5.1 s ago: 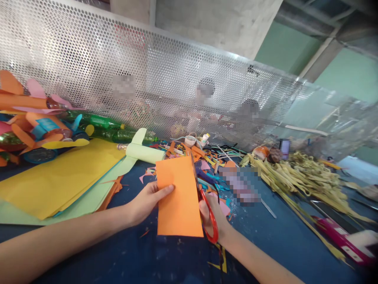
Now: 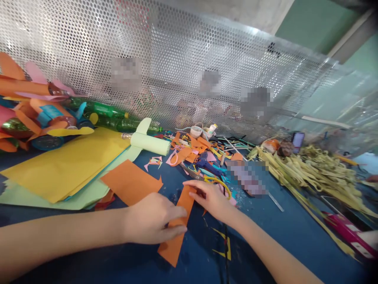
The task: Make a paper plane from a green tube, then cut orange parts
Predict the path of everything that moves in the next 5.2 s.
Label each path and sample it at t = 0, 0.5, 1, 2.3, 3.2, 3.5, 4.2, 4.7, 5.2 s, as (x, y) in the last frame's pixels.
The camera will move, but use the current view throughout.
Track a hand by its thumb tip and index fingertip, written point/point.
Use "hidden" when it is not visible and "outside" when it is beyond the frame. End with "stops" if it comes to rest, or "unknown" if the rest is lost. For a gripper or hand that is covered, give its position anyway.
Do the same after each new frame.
orange paper strip: (180, 222) (183, 226) (187, 227) stops
pink pen: hidden hidden (187, 167) (196, 196) (195, 190) (194, 190) (192, 191) (193, 191) (194, 188)
left hand: (183, 230)/(183, 224) (179, 246)/(187, 226) (180, 244)/(190, 224) (178, 204)/(174, 210) (183, 233)/(182, 230) (182, 236)/(182, 230) (182, 229)/(182, 227) stops
right hand: (192, 192)/(184, 184) (202, 184)/(204, 172) (187, 172)/(189, 170) (183, 190)/(191, 196) (185, 182)/(187, 189) (185, 183)/(191, 191) (182, 185)/(190, 191) (183, 184)/(190, 191) (188, 180)/(189, 186)

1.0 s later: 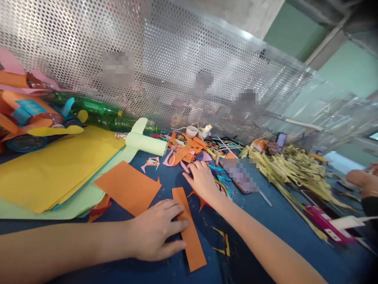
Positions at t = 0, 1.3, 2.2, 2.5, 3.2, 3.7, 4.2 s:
pink pen: (185, 168) (198, 197) (197, 192) (194, 191) (193, 192) (194, 192) (195, 189)
left hand: (185, 247)/(193, 226) (181, 206)/(176, 212) (186, 235)/(184, 232) (185, 238)/(184, 232) (185, 231)/(184, 229) stops
right hand: (187, 173)/(188, 171) (186, 192)/(193, 197) (187, 184)/(188, 191) (185, 185)/(192, 192) (183, 186)/(191, 192) (184, 186)/(191, 192) (188, 182)/(190, 187)

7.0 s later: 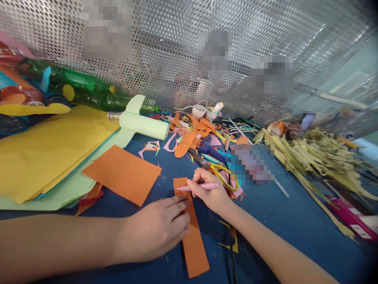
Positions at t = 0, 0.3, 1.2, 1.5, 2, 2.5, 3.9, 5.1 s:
pink pen: (198, 187) (197, 186) (204, 182) (206, 183) (208, 183) stops
right hand: (188, 180)/(196, 188) (187, 179)/(196, 187) (197, 173)/(206, 183) (199, 173)/(208, 182) (201, 175)/(210, 183) (203, 171)/(212, 181) (200, 173)/(209, 184) (203, 173)/(212, 183)

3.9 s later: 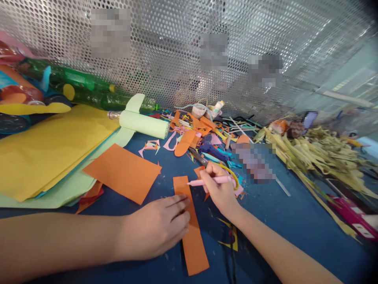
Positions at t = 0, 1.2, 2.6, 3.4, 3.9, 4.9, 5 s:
pink pen: (209, 181) (209, 180) (205, 178) (201, 178) (210, 171) (199, 188) (199, 189)
left hand: (188, 229)/(191, 220) (187, 227)/(187, 220) (188, 226)/(189, 220) (187, 227)/(190, 222) (184, 209)/(185, 212) (180, 195)/(175, 205) (179, 196)/(176, 205)
right hand: (200, 171)/(209, 183) (203, 171)/(212, 181) (198, 168)/(207, 180) (193, 170)/(200, 179) (216, 160)/(213, 172) (196, 176)/(199, 185) (194, 178)/(199, 187)

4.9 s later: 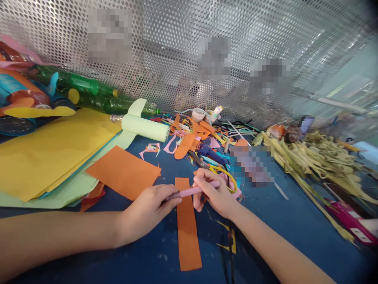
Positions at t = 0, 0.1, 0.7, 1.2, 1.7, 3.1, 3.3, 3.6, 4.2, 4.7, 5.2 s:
orange paper strip: (188, 224) (188, 224) (188, 224) (188, 224) (188, 224) (163, 198) (163, 198) (159, 189) (162, 198) (171, 205) (171, 211)
red and yellow scissors: (214, 171) (214, 171) (214, 171) (214, 171) (214, 171) (213, 179) (213, 179) (221, 180) (215, 196) (203, 223) (201, 224)
pink pen: (198, 189) (197, 191) (201, 196) (208, 155) (209, 154) hidden hidden hidden hidden hidden hidden
left hand: (179, 197)/(175, 206) (179, 197)/(175, 206) (180, 203)/(178, 210) (181, 205)/(184, 210) (183, 214)/(179, 181) (178, 172)/(181, 171) (176, 172)/(179, 171) (172, 161)/(174, 165) (175, 159)/(180, 163) (175, 162)/(180, 160) (176, 163)/(180, 160)
right hand: (195, 178)/(198, 187) (193, 180)/(198, 189) (194, 187)/(198, 197) (218, 160)/(210, 160) (213, 166)/(212, 162) (214, 182)/(217, 184) (210, 185)/(213, 179) (214, 179)/(223, 185) (209, 189)/(188, 191) (199, 224)/(191, 220) (196, 228)/(184, 214)

